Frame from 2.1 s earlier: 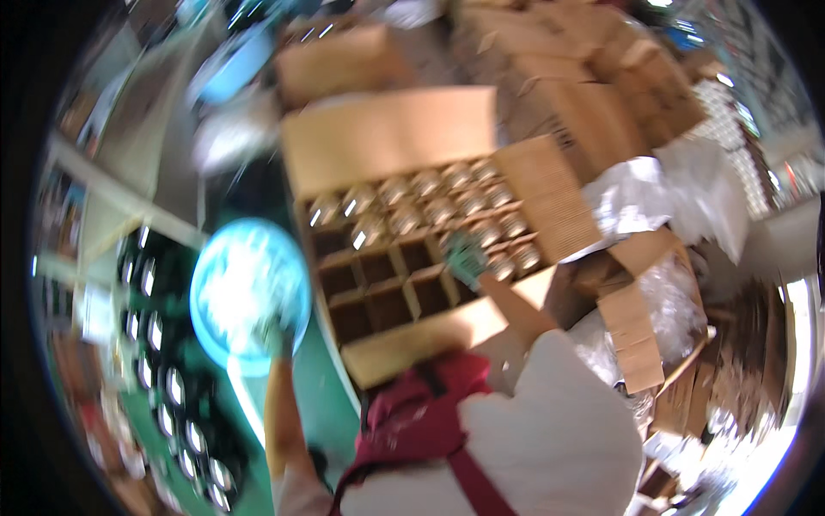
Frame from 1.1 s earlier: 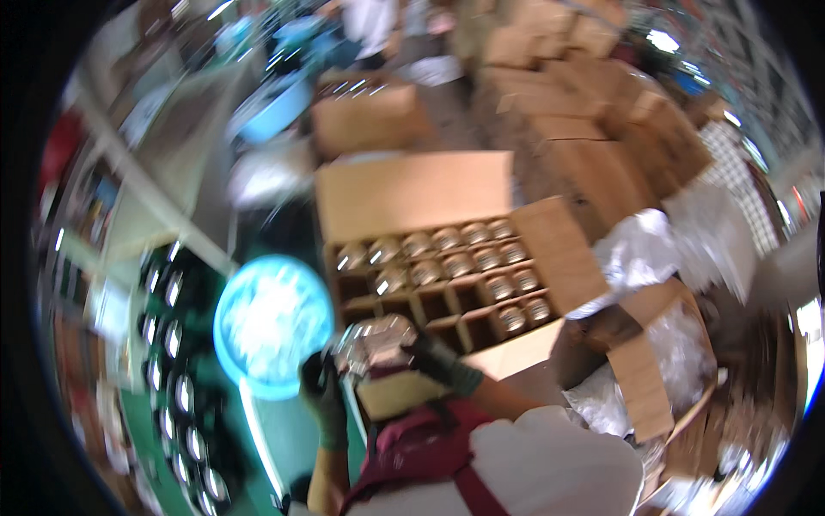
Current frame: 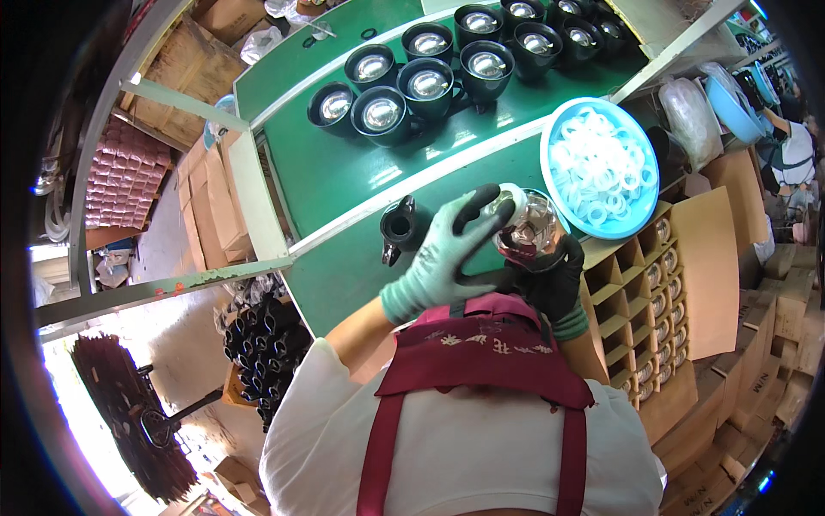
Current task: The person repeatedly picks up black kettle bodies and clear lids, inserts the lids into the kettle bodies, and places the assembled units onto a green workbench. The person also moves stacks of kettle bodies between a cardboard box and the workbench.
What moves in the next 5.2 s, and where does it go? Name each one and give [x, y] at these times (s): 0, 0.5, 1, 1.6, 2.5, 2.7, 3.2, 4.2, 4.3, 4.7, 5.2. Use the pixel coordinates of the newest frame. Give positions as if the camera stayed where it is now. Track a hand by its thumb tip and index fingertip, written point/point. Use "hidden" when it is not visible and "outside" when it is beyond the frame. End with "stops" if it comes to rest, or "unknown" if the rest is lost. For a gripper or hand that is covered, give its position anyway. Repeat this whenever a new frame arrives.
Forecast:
silver glass flask liner: [531, 228] [512, 228] hidden hidden [350, 114] stops
translucent white ring: [508, 203] [487, 218] hidden hidden hidden hidden hidden hidden hidden hidden hidden
black kettle body: [405, 227] [405, 223] [444, 255] [351, 223] [346, 143] stops
bunch of black kettle bodies: hidden hidden hidden hidden hidden hidden hidden hidden hidden [292, 315] [301, 292]
left hand: [498, 273]/[506, 206] [383, 221]/[371, 206] [395, 279]/[392, 243] [343, 247]/[356, 231] [404, 282]/[403, 282] [417, 322]/[413, 320] [451, 406]/[452, 404] [319, 392]/[311, 398] [311, 380]/[293, 384] [302, 357]/[282, 347] [286, 334]/[281, 328]
right hand: [570, 234]/[528, 217] [511, 267]/[521, 236] [504, 233]/[485, 208] [371, 226]/[351, 194] [485, 262]/[475, 253] [493, 260]/[490, 252] [458, 340]/[447, 329] [294, 340]/[272, 321] [289, 335]/[267, 317] [293, 323]/[270, 313] [292, 297]/[267, 291]

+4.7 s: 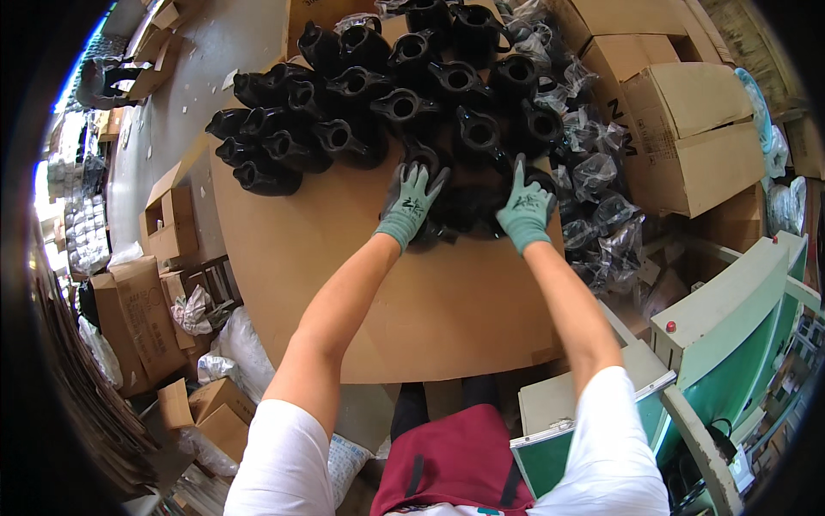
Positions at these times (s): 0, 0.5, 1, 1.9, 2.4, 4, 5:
bunch of black kettle bodies: [423, 193] [451, 205] [451, 238] outside outside hidden outside
bunch of black kettle bodies: [503, 181] [527, 181] [529, 209] outside outside outside outside
left hand: [420, 210]/[443, 168] [468, 171]/[476, 152] [438, 244]/[447, 226] outside outside outside/[580, 515] outside
right hand: [500, 210]/[525, 155] [536, 187]/[550, 131] [526, 247]/[530, 202] outside outside outside outside

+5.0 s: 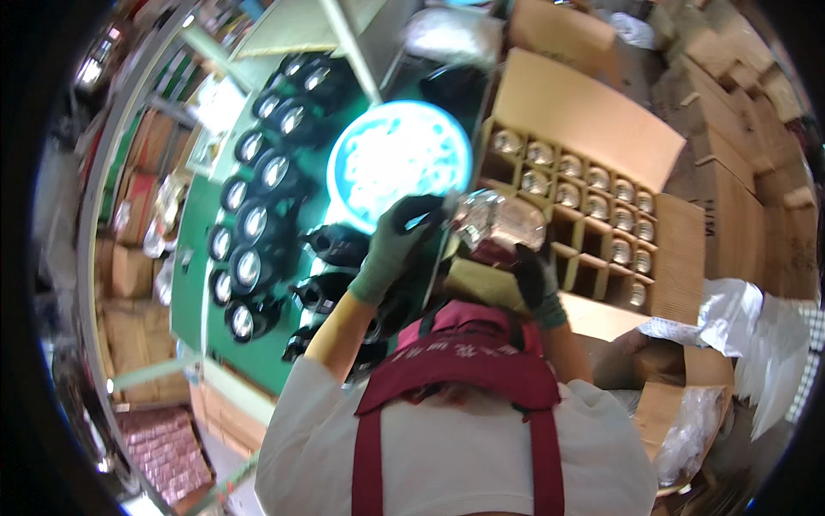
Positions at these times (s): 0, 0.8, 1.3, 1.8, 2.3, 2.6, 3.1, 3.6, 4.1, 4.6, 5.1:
silver glass flask liner: [499, 224] [429, 257] [420, 267] [387, 209] [407, 198] [417, 208] [416, 225] [449, 242] [484, 258] hidden hidden
translucent white ring: [447, 210] hidden hidden hidden hidden [375, 206] [365, 230] [433, 215] [472, 242] hidden hidden
black kettle body: [339, 245] [339, 245] [339, 245] [339, 245] [339, 245] [339, 245] [339, 245] [339, 245] [376, 262] [400, 287] [367, 315]
left hand: [433, 223]/[434, 200] [408, 256]/[409, 229] [402, 233]/[410, 231] [344, 202]/[350, 193] [356, 183]/[347, 169] [368, 217]/[359, 194] [369, 241]/[352, 215] [376, 239]/[365, 217] [337, 259]/[337, 247] [353, 306]/[350, 278] [329, 341]/[317, 307]
right hand: [511, 262]/[515, 239] [449, 246]/[432, 227] [444, 253]/[423, 231] [413, 193]/[391, 197] [437, 185]/[424, 183] [452, 204]/[435, 189] [442, 236]/[451, 196] [492, 235]/[449, 239] [478, 280]/[480, 248] [453, 281]/[438, 244] [419, 310]/[390, 267]

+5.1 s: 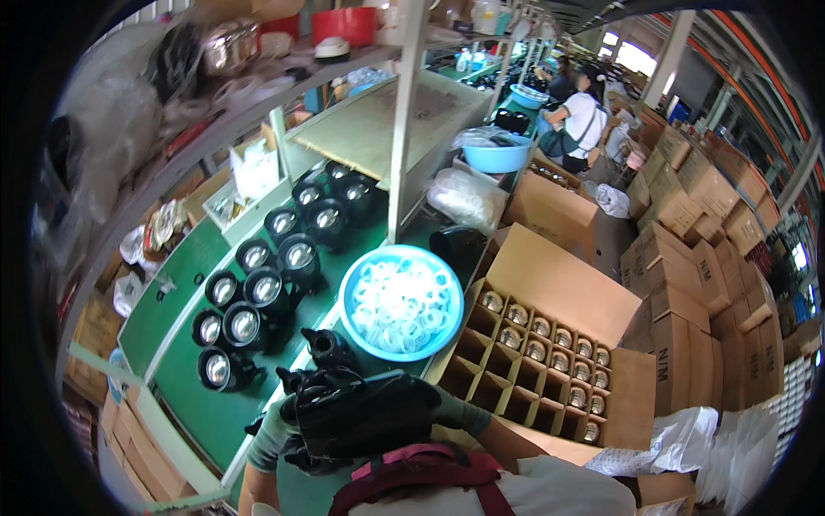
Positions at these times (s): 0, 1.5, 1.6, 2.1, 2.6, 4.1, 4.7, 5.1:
black kettle body: [365, 413] [183, 368] [184, 363] [192, 360] stops
silver glass flask liner: [577, 358] [577, 358] [577, 358] [577, 358] [549, 343] [418, 392] [458, 387] [469, 392]
translucent white ring: hidden hidden hidden hidden hidden [393, 379] [419, 368] [432, 371]
left hand: [325, 424]/[323, 392] [193, 378]/[174, 373] [192, 372]/[177, 371] [399, 341]/[401, 328] [394, 343]/[389, 337] [404, 406]/[383, 370] [323, 345]/[333, 325] [298, 346]/[307, 334]
right hand: [410, 419]/[390, 381] [428, 403]/[431, 384] [478, 401]/[483, 388] [526, 362]/[543, 348] [509, 364]/[530, 347] [440, 415]/[438, 399] [462, 398]/[441, 388] [464, 411]/[457, 392]

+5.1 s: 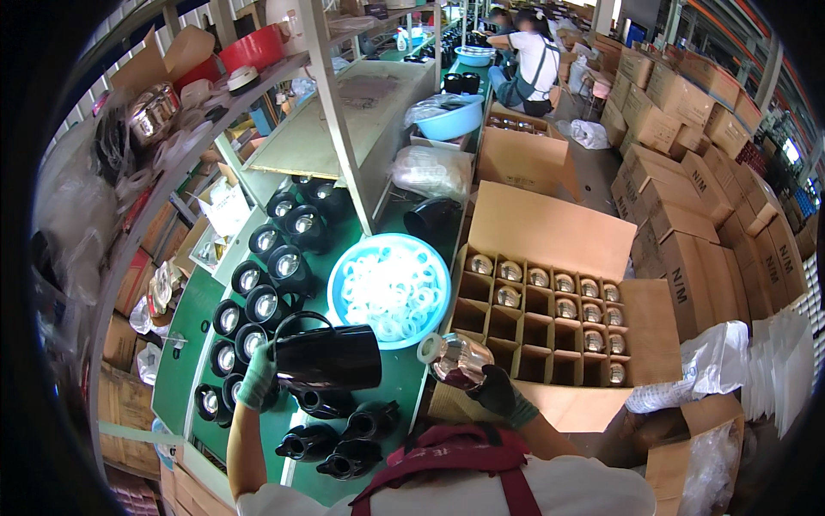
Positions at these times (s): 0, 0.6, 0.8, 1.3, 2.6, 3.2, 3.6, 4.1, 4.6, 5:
silver glass flask liner: [459, 361] hidden hidden hidden [236, 425] stops
black kettle body: [325, 357] [385, 407] [372, 413] [258, 448] [244, 425] stops
silver glass flask liner: [507, 297] [507, 297] [507, 297] [507, 297] [507, 297] [508, 297] [521, 281] [450, 332] [410, 359] [411, 361]
translucent white ring: hidden hidden hidden hidden hidden hidden hidden [411, 329] [378, 355] [395, 350]
left hand: [296, 358]/[301, 345] [337, 424]/[330, 387] [326, 440]/[313, 404] [268, 469]/[260, 458] [405, 331]/[399, 320] [399, 337]/[394, 327] [408, 322]/[403, 319] [408, 341]/[401, 327] [389, 378]/[370, 352] [319, 393]/[321, 377]
right hand: [472, 380]/[461, 362] [430, 397]/[413, 369] [407, 403]/[389, 379] [266, 451]/[243, 435] [528, 317]/[533, 305] [489, 311]/[511, 284] [514, 298]/[535, 273] [476, 343]/[474, 320] [414, 386]/[411, 357] [441, 353]/[414, 352]

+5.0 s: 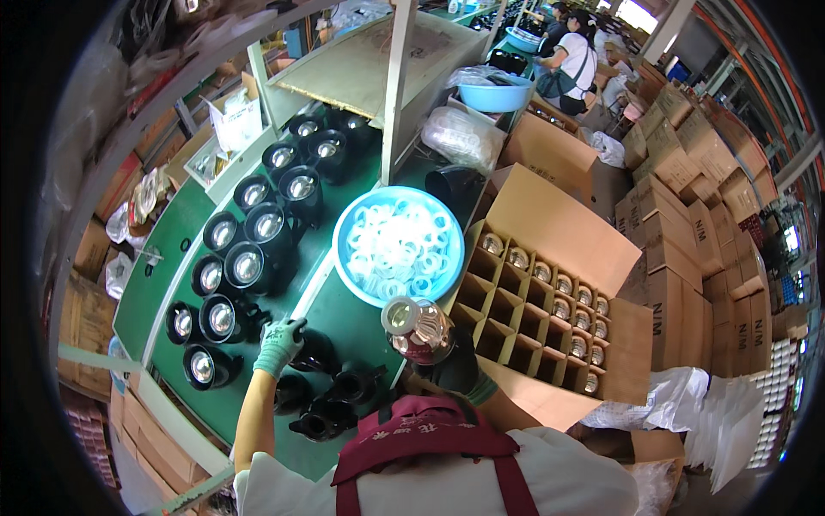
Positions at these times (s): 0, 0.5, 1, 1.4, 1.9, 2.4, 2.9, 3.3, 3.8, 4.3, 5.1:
silver glass flask liner: [420, 332] [442, 337] [344, 375] [265, 399] [187, 414] [157, 387] [168, 348] stops
translucent white ring: [401, 315] [422, 318] hidden hidden hidden hidden hidden hidden hidden hidden hidden
black kettle body: [309, 351] [311, 326] [387, 373] [340, 397] [207, 414] [166, 387] [171, 349] stops
silver glass flask liner: [577, 346] [577, 346] [577, 346] [577, 346] [577, 346] [577, 346] [577, 346] [577, 346] [573, 343] [574, 348] [505, 322]
translucent white ring: hidden hidden hidden hidden hidden hidden hidden hidden hidden [391, 295] [465, 304]
left hand: [299, 342]/[304, 325] [283, 328]/[285, 312] [326, 393]/[324, 353] [291, 420]/[273, 387] [219, 459]/[186, 454] [183, 409]/[169, 404] [180, 353]/[168, 346] [396, 286]/[399, 270] [406, 289]/[403, 284] [398, 300]/[392, 290] [460, 313]/[461, 293]
right hand: [450, 328]/[419, 321] [464, 341]/[437, 327] [427, 369]/[416, 344] [373, 377]/[356, 349] [235, 427]/[219, 422] [252, 428]/[233, 415] [478, 352]/[481, 342] [564, 366]/[587, 354] [558, 346]/[569, 339] [558, 356]/[578, 341] [513, 340]/[510, 318]

